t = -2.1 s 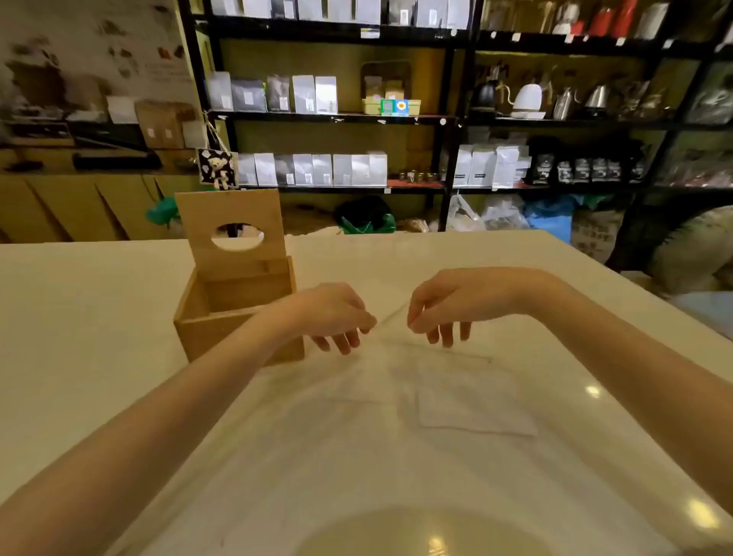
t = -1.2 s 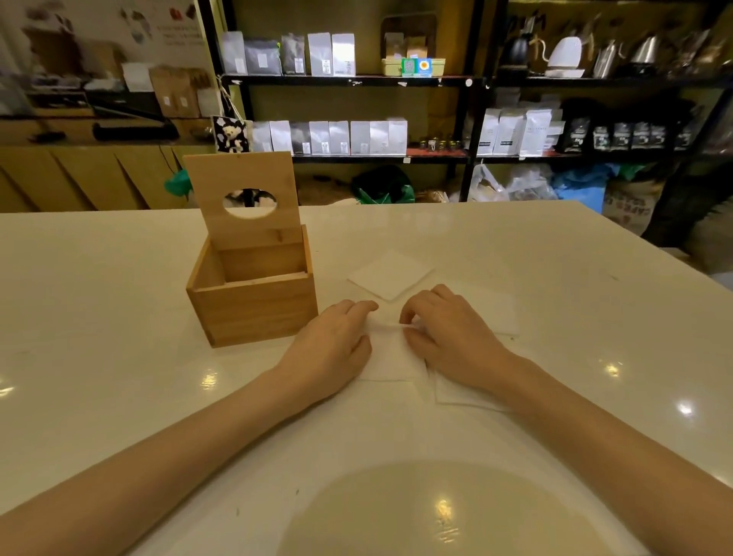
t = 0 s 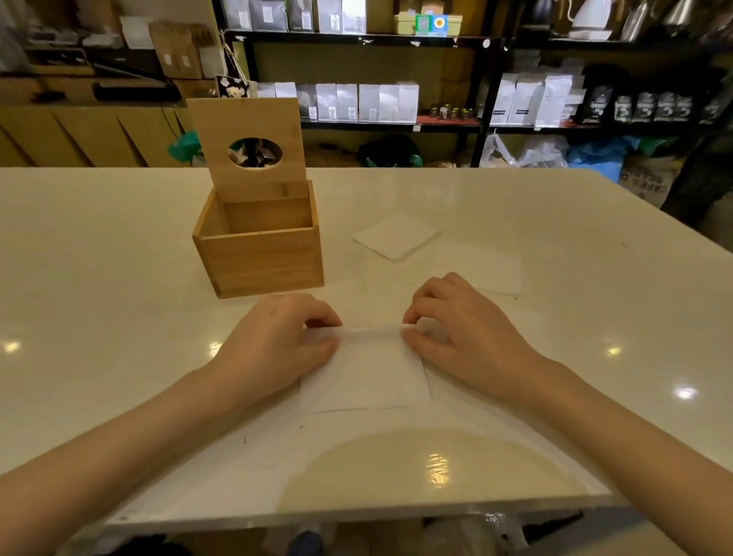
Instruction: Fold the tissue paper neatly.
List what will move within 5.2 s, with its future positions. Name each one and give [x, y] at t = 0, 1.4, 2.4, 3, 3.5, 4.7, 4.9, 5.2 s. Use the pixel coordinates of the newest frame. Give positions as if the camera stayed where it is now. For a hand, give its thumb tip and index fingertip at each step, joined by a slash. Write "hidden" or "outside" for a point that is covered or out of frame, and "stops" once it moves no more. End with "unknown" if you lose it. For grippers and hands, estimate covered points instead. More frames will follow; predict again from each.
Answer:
white tissue sheet: [364, 369] [378, 381] hidden hidden hidden hidden hidden hidden
white tissue sheet: hidden [480, 309] [352, 351] [344, 368] [348, 369] [391, 357] stops
white tissue sheet: [483, 269] [483, 269] [483, 269] [483, 269] [483, 269] [483, 269] [481, 265] [486, 250]
left hand: [341, 329]/[350, 320] [457, 266]/[458, 270] [289, 349]/[299, 333] [279, 362]/[288, 347] [313, 366]/[318, 353] [456, 242]/[459, 237] [457, 243]/[457, 242] [452, 234]/[456, 234]
right hand: [404, 325]/[405, 326] [515, 283]/[512, 273] [358, 298]/[354, 298] [351, 317]/[351, 319] [374, 342]/[361, 329] [507, 254]/[503, 247] [509, 257]/[505, 255] [513, 256]/[508, 249]

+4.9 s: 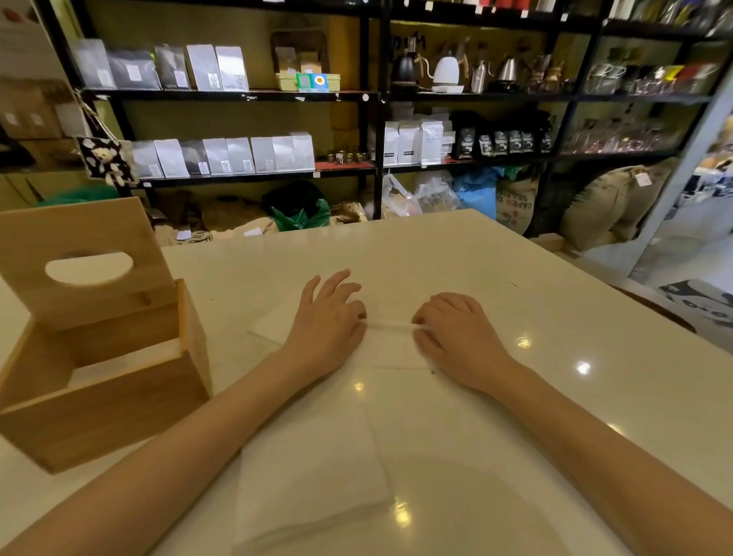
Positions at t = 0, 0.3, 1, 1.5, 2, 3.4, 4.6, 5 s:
white tissue sheet: [392, 345] [392, 333] [316, 431] [313, 462] [318, 460] [318, 460] hidden hidden
white tissue sheet: [275, 324] [275, 324] [275, 324] [275, 324] [275, 324] [313, 318] [313, 458] [311, 461]
left hand: [365, 316]/[366, 312] [356, 314]/[361, 311] [266, 394]/[281, 382] [264, 428]/[268, 423] [298, 394]/[304, 373] [277, 307]/[280, 310] [276, 415]/[283, 414] [278, 418]/[285, 388]
right hand: [419, 324]/[414, 319] [422, 326]/[415, 322] [350, 379]/[349, 383] [346, 416]/[345, 414] [337, 374]/[333, 351] [315, 280]/[312, 281] [352, 410]/[353, 416] [357, 410]/[350, 379]

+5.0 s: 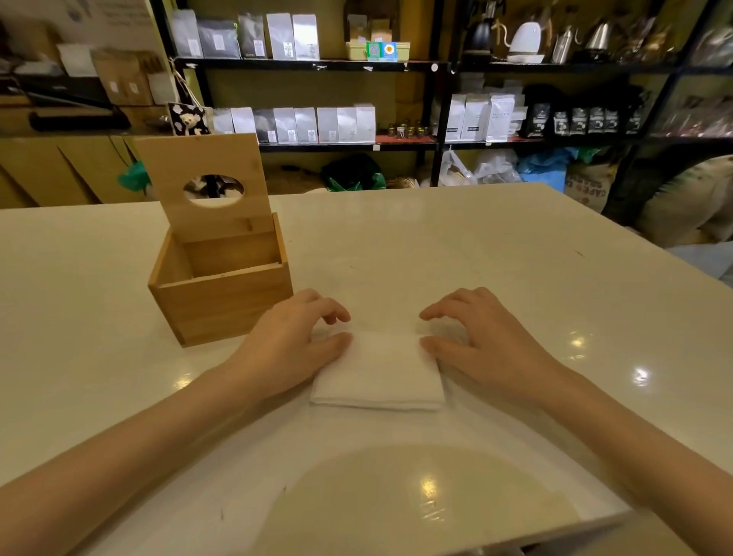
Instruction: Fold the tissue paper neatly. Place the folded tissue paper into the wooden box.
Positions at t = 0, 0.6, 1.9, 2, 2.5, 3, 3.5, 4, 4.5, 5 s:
white tissue sheet: [378, 369] [379, 376] [228, 258] [231, 260] [236, 276] [229, 273] [230, 276] [225, 265] [239, 264] [239, 264]
left hand: [354, 329]/[359, 309] [356, 352]/[362, 335] [191, 236]/[185, 239] [192, 239]/[187, 242] [203, 253]/[201, 260] [206, 247]/[206, 249] [209, 218]/[204, 286] [208, 224]/[199, 299] [187, 204]/[200, 219] [187, 160]/[165, 99]
right hand: [422, 333]/[415, 310] [410, 357]/[409, 344] [257, 232]/[260, 237] [255, 233]/[261, 237] [262, 242]/[264, 253] [265, 223]/[265, 240] [253, 224]/[269, 265] [242, 236]/[270, 286] [227, 211]/[243, 237] [250, 151]/[262, 111]

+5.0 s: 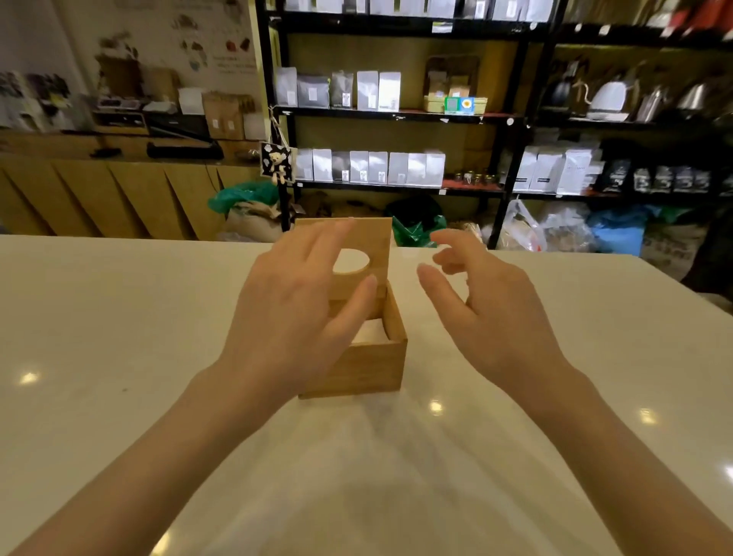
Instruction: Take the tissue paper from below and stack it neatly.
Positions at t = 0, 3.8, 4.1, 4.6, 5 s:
stack of white tissues: hidden outside outside outside [373, 510]
stack of white tissues: hidden outside outside outside [540, 529]
left hand: [378, 271]/[356, 211] outside outside outside [389, 494]/[394, 473]
right hand: [420, 259]/[425, 219] outside outside outside [526, 475]/[507, 470]

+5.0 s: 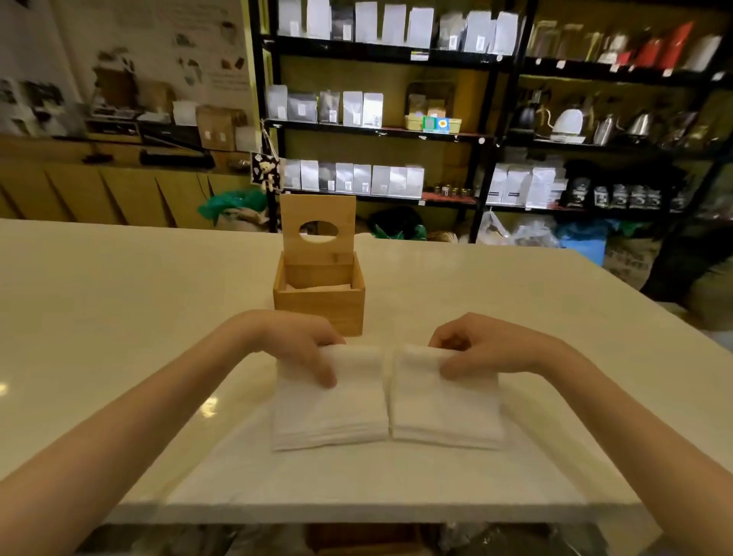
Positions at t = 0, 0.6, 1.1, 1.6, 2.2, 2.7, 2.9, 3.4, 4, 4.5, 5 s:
stack of white tissues: [332, 397] [329, 382] [328, 373] [329, 378] [322, 369] [387, 289] [424, 322] [424, 354] stops
stack of white tissues: [447, 397] [423, 370] [423, 384] stops
left hand: [343, 381]/[350, 374] [345, 363]/[356, 346] [323, 342]/[333, 317] [311, 374]/[313, 348] [303, 366]/[312, 336] [351, 280]/[361, 278] [389, 312]/[396, 315] [395, 352]/[390, 352] [411, 350]/[414, 341] [420, 373]/[418, 359] [410, 359]/[416, 362]
right hand: [443, 368]/[431, 367] [413, 355]/[397, 339] [343, 354]/[323, 321] [340, 375]/[341, 357] [336, 367]/[341, 357] [414, 281]/[401, 278] [448, 312]/[444, 321] [441, 351]/[467, 355] [436, 363]/[433, 353] [437, 366]/[431, 366] [445, 359]/[438, 364]

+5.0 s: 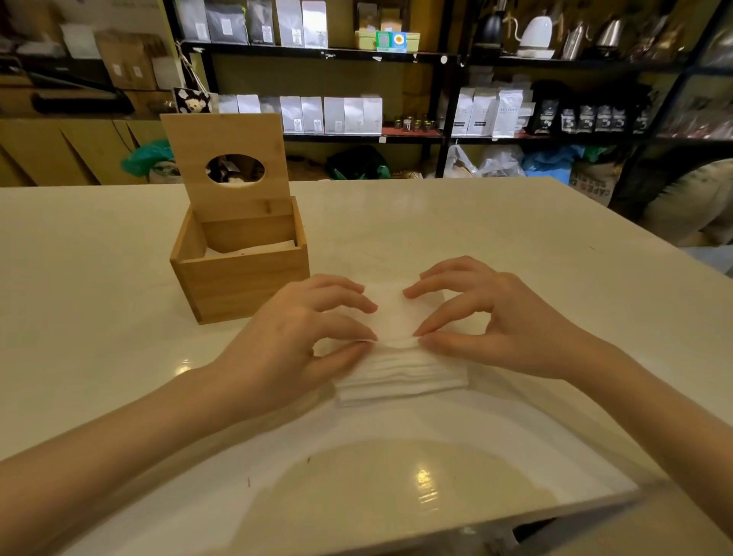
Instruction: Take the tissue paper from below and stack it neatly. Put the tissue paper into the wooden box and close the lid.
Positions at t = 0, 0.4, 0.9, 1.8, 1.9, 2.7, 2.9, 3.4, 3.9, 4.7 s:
stack of white tissues: [396, 337] [398, 340] [398, 340] [394, 332] [394, 331] [274, 151] [231, 152] [230, 199] [241, 226] [258, 258]
left hand: [373, 343]/[382, 342] [382, 315]/[394, 287] [377, 334]/[394, 292] [366, 351]/[366, 324] [366, 352]/[370, 326] [228, 168]/[247, 184] [200, 154]/[211, 175] [206, 207]/[194, 213] [217, 234]/[210, 229] [231, 252]/[233, 262]
right hand: [422, 337]/[413, 341] [417, 306]/[396, 279] [410, 328]/[389, 294] [420, 340]/[420, 326] [420, 338]/[414, 323] [336, 164]/[320, 176] [286, 158]/[281, 172] [263, 201]/[275, 206] [269, 225]/[279, 228] [290, 237]/[306, 253]

